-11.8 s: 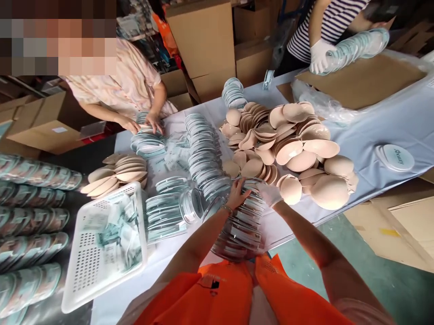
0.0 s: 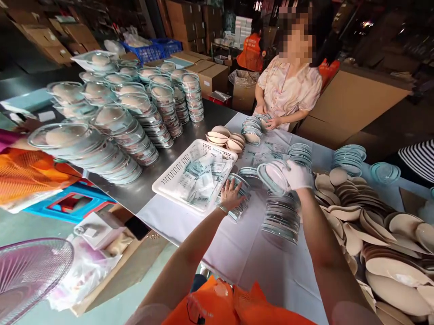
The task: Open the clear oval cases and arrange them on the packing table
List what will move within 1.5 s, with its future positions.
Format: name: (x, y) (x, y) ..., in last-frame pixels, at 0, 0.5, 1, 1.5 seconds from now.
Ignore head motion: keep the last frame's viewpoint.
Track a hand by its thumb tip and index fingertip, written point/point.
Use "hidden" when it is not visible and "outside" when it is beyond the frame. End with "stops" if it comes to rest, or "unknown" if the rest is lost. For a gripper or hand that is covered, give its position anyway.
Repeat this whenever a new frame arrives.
stack of clear oval cases: (237, 196) (241, 193) (241, 196) (212, 230)
clear oval case: (273, 178) (256, 173) hidden hidden
left hand: (244, 197)/(240, 184) (243, 207)/(242, 192) (233, 217)/(230, 203) unknown
right hand: (281, 167)/(284, 165) (259, 169)/(259, 164) (258, 178)/(258, 172) (243, 217)/(247, 215)

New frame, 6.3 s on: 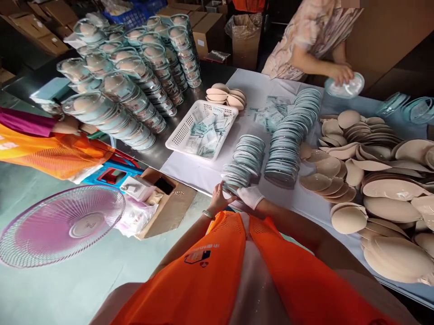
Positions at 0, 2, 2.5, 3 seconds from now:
stack of clear oval cases: (243, 165) (237, 156) stops
pair of beige bra cups: hidden (317, 189) (291, 176) (265, 144)
left hand: (235, 198)/(223, 181) (196, 144)/(192, 137) (196, 138)/(193, 137) (245, 157)/(242, 152)
right hand: (239, 198)/(241, 196) (328, 180)/(326, 169) (298, 174)/(287, 170) (262, 150)/(260, 144)

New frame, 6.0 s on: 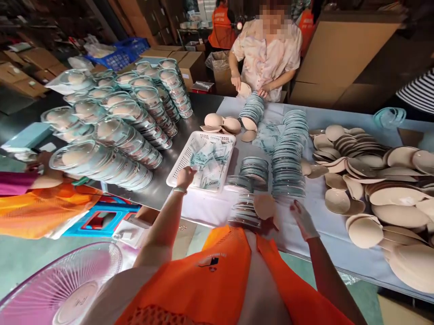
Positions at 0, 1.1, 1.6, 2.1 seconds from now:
white and teal sachet: hidden (240, 207) (245, 214) (270, 212)
left hand: (196, 170)/(194, 171) (235, 204)/(238, 200) (255, 206)/(256, 200) (260, 201)/(253, 191)

